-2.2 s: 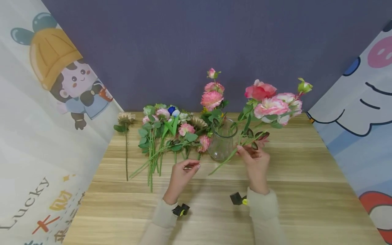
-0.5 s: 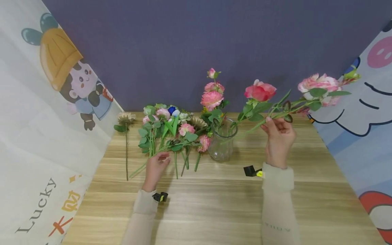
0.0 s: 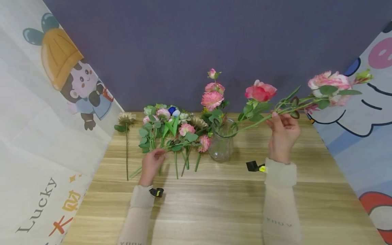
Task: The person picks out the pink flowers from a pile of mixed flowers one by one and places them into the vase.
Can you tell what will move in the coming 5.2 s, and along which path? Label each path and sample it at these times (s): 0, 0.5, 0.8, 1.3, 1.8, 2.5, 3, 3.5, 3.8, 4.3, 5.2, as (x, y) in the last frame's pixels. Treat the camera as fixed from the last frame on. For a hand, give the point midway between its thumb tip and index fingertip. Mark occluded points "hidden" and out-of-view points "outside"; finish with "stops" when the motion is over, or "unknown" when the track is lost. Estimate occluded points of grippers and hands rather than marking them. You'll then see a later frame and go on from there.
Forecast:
pink and white rose stem: (323, 92) (324, 92) (317, 93) (300, 93) (287, 99) (279, 104) (273, 106) (267, 105) (263, 107) (261, 110) (262, 111)
right hand: (279, 114) (279, 113) (274, 115) (261, 119) (251, 123) (245, 125) (242, 127) (240, 127) (238, 129) stops

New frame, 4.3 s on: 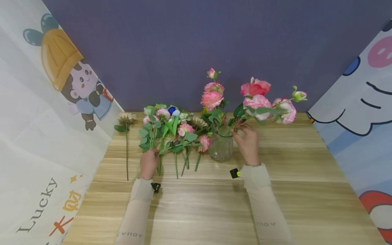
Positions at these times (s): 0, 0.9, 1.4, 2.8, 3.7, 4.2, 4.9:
pink and yellow rose stem: (183, 140) (180, 137) (179, 132) (172, 118) (172, 112) (175, 108) (181, 103)
left hand: (158, 155) (162, 158) (162, 156) (166, 149) (171, 146) (174, 145) (180, 143)
right hand: (236, 130) (239, 130) (239, 131) (236, 144) (230, 151) (226, 150) (218, 151)

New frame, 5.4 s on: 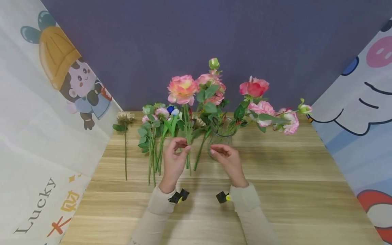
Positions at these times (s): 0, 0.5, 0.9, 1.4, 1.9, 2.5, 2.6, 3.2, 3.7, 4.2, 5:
pink and yellow rose stem: (193, 103) (207, 105) (208, 105) (208, 105) (212, 103) (231, 87) (233, 84) (248, 66) (265, 55) (263, 48) (251, 55)
left hand: (190, 144) (200, 145) (202, 145) (205, 145) (204, 143) (190, 144) (187, 144) (176, 145) (169, 147) (164, 148) (158, 148)
right hand: (212, 150) (206, 146) (203, 150) (204, 149) (208, 147) (223, 135) (225, 133) (231, 119) (239, 108) (238, 102) (232, 104)

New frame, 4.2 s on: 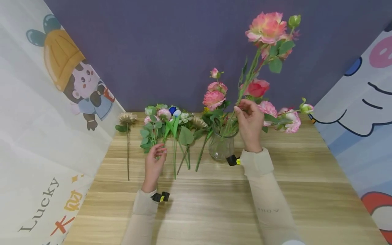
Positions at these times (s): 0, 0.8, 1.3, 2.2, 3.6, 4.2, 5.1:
pink and yellow rose stem: (264, 50) (252, 57) (246, 59) (223, 67) (230, 75) (236, 75) (230, 83)
left hand: (165, 149) (160, 149) (160, 150) (159, 152) stops
right hand: (239, 104) (233, 105) (231, 108) (228, 112) (233, 117) (233, 118) (234, 124)

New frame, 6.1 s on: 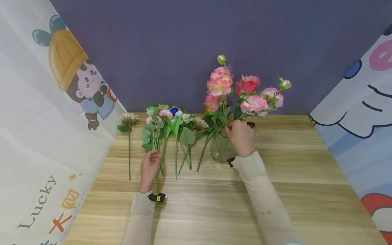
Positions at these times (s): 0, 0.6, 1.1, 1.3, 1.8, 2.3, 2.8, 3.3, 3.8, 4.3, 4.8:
light pink rose stem: (157, 127) (157, 127) (157, 127) (157, 127) (157, 127) (157, 127) (157, 127) (158, 124) (158, 117) (170, 113) (193, 113)
left hand: (160, 154) (158, 154) (156, 155) (156, 155) (152, 156) (153, 158) (156, 160) (159, 159) (165, 156) (176, 155) (195, 158)
right hand: (230, 132) (229, 129) (230, 125) (235, 127) (246, 135) (248, 142) (246, 151) (240, 157) (228, 160) (207, 161) (202, 152)

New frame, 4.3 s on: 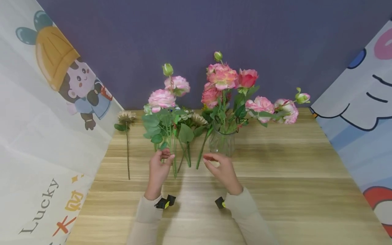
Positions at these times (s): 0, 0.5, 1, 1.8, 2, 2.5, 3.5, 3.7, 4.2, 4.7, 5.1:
light pink rose stem: (165, 111) (190, 110) (213, 110) (255, 84) (261, 75) (265, 69) (283, 64) (277, 66) (255, 83) (238, 94) (219, 100)
left hand: (173, 154) (193, 157) (209, 156) (215, 138) (220, 135) (229, 131) stops
right hand: (205, 160) (199, 150) (209, 145) (236, 123) (239, 117) (242, 109) (252, 105) (249, 106) (241, 115) (237, 119) (235, 122)

